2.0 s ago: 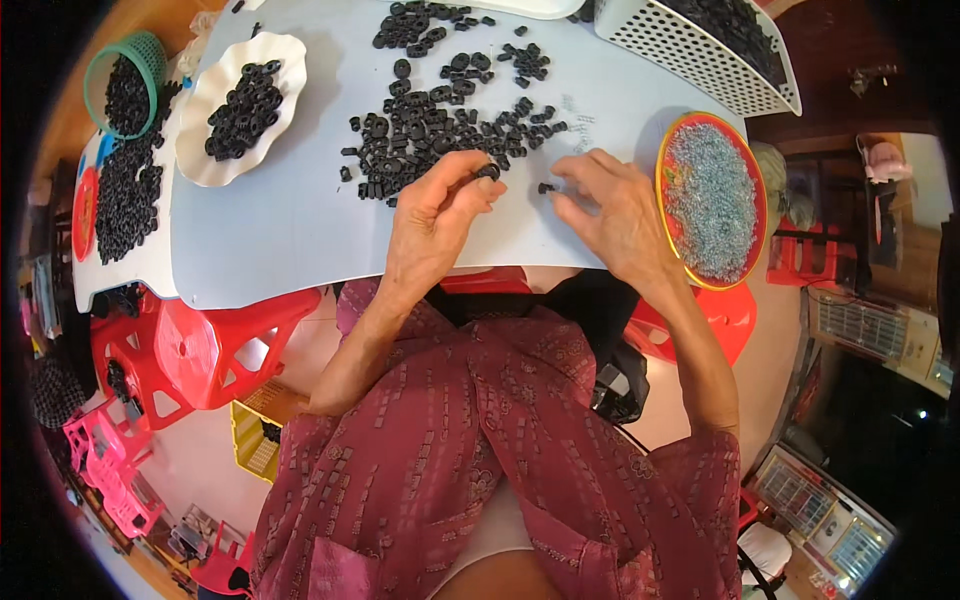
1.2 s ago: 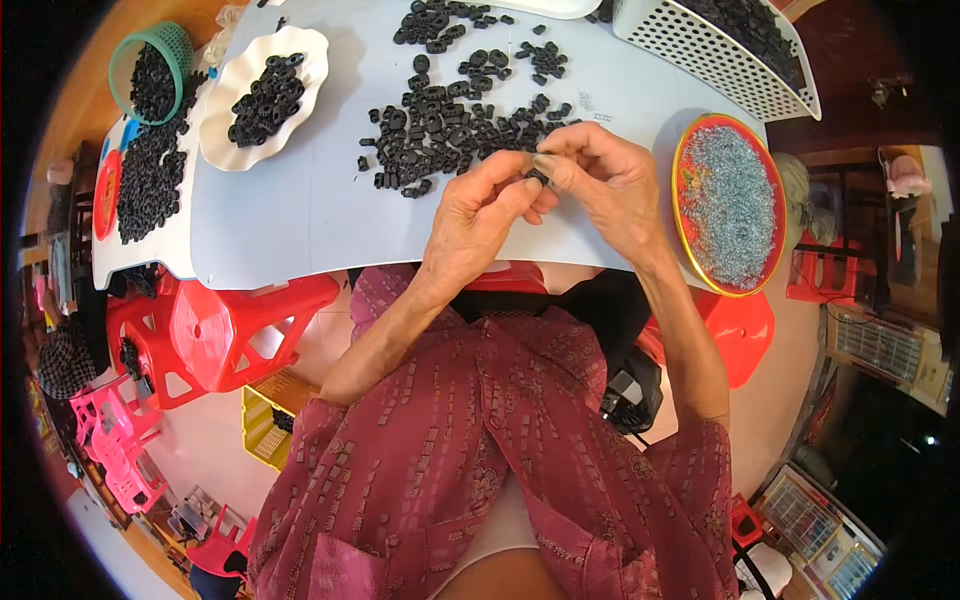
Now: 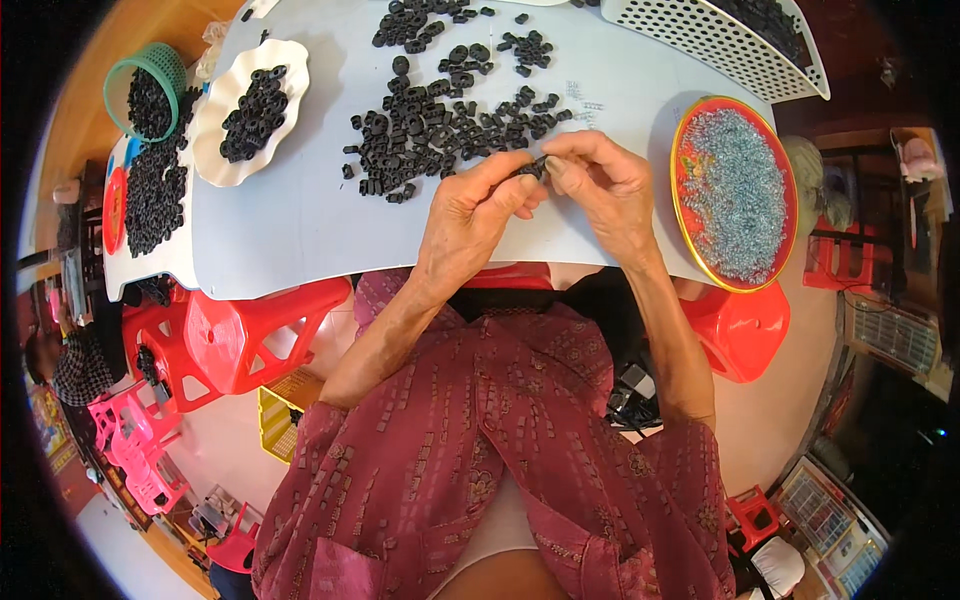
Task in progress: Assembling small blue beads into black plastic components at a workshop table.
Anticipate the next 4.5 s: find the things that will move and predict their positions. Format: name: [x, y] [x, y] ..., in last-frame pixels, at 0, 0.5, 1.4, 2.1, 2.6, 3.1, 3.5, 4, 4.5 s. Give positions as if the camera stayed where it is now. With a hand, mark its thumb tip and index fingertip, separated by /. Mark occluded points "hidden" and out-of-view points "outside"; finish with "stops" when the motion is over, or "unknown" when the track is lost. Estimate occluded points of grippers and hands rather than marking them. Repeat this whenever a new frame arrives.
black oval plastic housing: [527, 171] [529, 172] [539, 165] [529, 165] [537, 169] [539, 171] [528, 167] [525, 165] [736, 12]
right hand: [553, 168]/[545, 149] [553, 173]/[546, 160] [561, 165]/[555, 154] [541, 188]/[540, 150] [530, 189]/[536, 141] [529, 188]/[534, 145] [516, 188]/[524, 146] [515, 177]/[518, 147] [716, 23]/[727, 6]

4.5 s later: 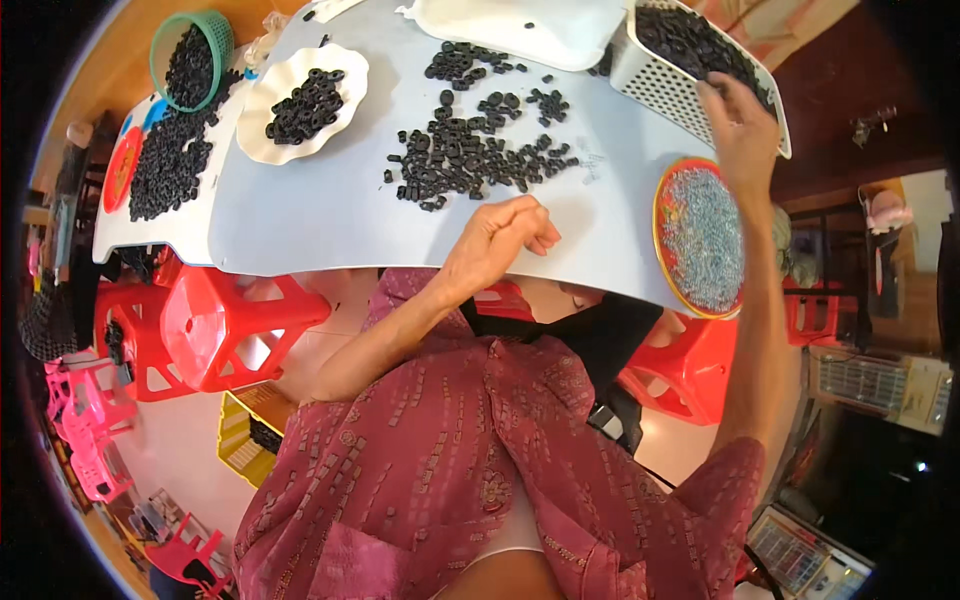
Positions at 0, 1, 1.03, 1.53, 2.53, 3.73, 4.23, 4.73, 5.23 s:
black oval plastic housing: [511, 100] [531, 129] [535, 134] [549, 215] [549, 199] [526, 192] [543, 195] [553, 203] [565, 205]
small black plastic plunger: hidden hidden hidden hidden hidden [525, 122] [549, 186] [563, 201] [566, 200]
left hand: [541, 214]/[549, 237] [540, 220]/[550, 225] [539, 216]/[549, 217] [548, 228]/[555, 209] [541, 205]/[557, 204] [517, 197]/[537, 194] [531, 197]/[553, 197] [548, 208]/[560, 206] [557, 204]/[572, 213]
right hand: [702, 97]/[713, 83] [536, 144]/[536, 121] [539, 150]/[540, 127] [579, 211]/[583, 201] [573, 198]/[568, 187] [533, 127]/[522, 112] [556, 189]/[549, 176] [571, 206]/[565, 191] [576, 207]/[576, 195]

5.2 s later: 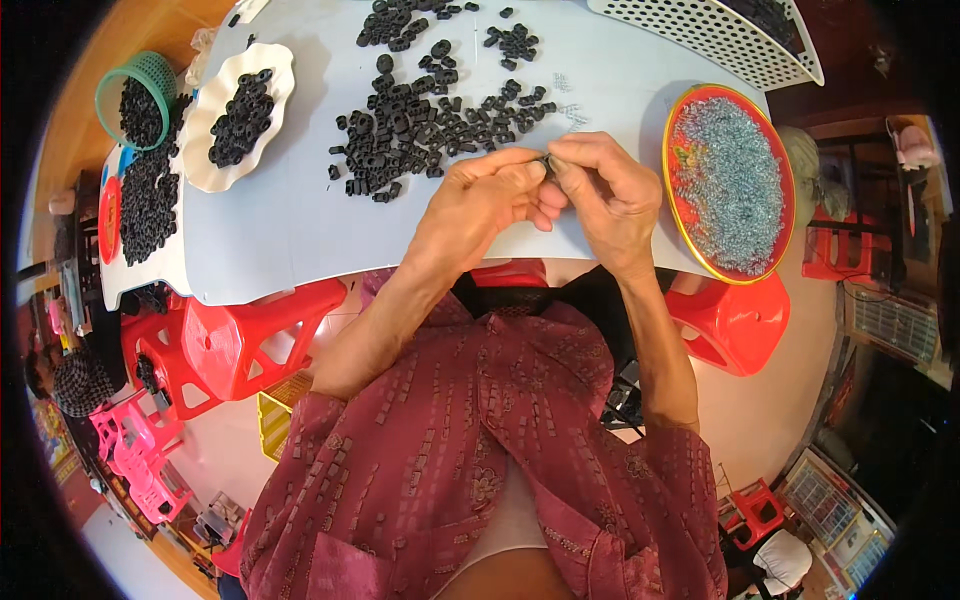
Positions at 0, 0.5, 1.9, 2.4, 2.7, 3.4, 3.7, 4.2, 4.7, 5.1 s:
black oval plastic housing: [545, 165] [529, 164] [651, 37] hidden hidden hidden hidden hidden hidden hidden
black oval plastic housing: [441, 48] [441, 48] [441, 48] [441, 48] [441, 48] [441, 48] [441, 48] [449, 42] [456, 36] [475, 101]
small black plastic plunger: hidden hidden hidden hidden hidden [496, 117] [542, 146] [536, 152] [542, 157] [542, 157]
left hand: [536, 164]/[558, 171] [516, 160]/[540, 167] [504, 162]/[523, 213] [501, 176]/[527, 208] [508, 183]/[527, 211] [498, 177]/[515, 202] [481, 135]/[486, 124] [450, 57]/[452, 46] [460, 41]/[454, 27] [462, 85]/[480, 89]
right hand: [562, 165]/[558, 150] [545, 184]/[541, 142] [628, 49]/[641, 19] [526, 22]/[512, 3] [455, 54]/[438, 43] [510, 129]/[506, 111] [549, 163]/[547, 141] [537, 168]/[536, 146] [568, 119]/[569, 103] [582, 90]/[581, 78]

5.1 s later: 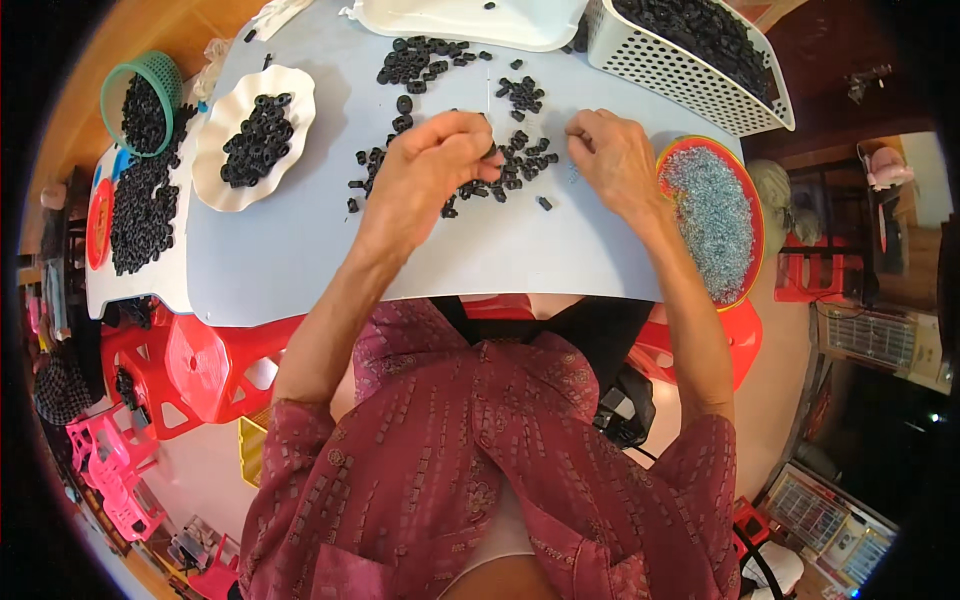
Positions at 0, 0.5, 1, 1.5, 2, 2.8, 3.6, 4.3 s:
black oval plastic housing: [489, 150] [498, 179] [509, 181] [520, 191] [523, 198] [507, 191] [509, 210] [523, 205]
tiny bluish metal spring: hidden hidden [536, 151] [533, 173] [526, 191] hidden [509, 209] hidden
left hand: [481, 135]/[494, 139] [481, 173]/[498, 164] [498, 187]/[507, 170] [515, 201]/[504, 143] [523, 209]/[516, 139] [506, 204]/[508, 192] [514, 225]/[518, 207] [521, 215]/[536, 207]
right hand: [577, 139]/[576, 128] [558, 133]/[561, 131] [543, 160]/[541, 146] [550, 182]/[533, 162] [543, 198]/[535, 183] [532, 208]/[525, 191] [550, 200]/[545, 184] [541, 202]/[534, 187]

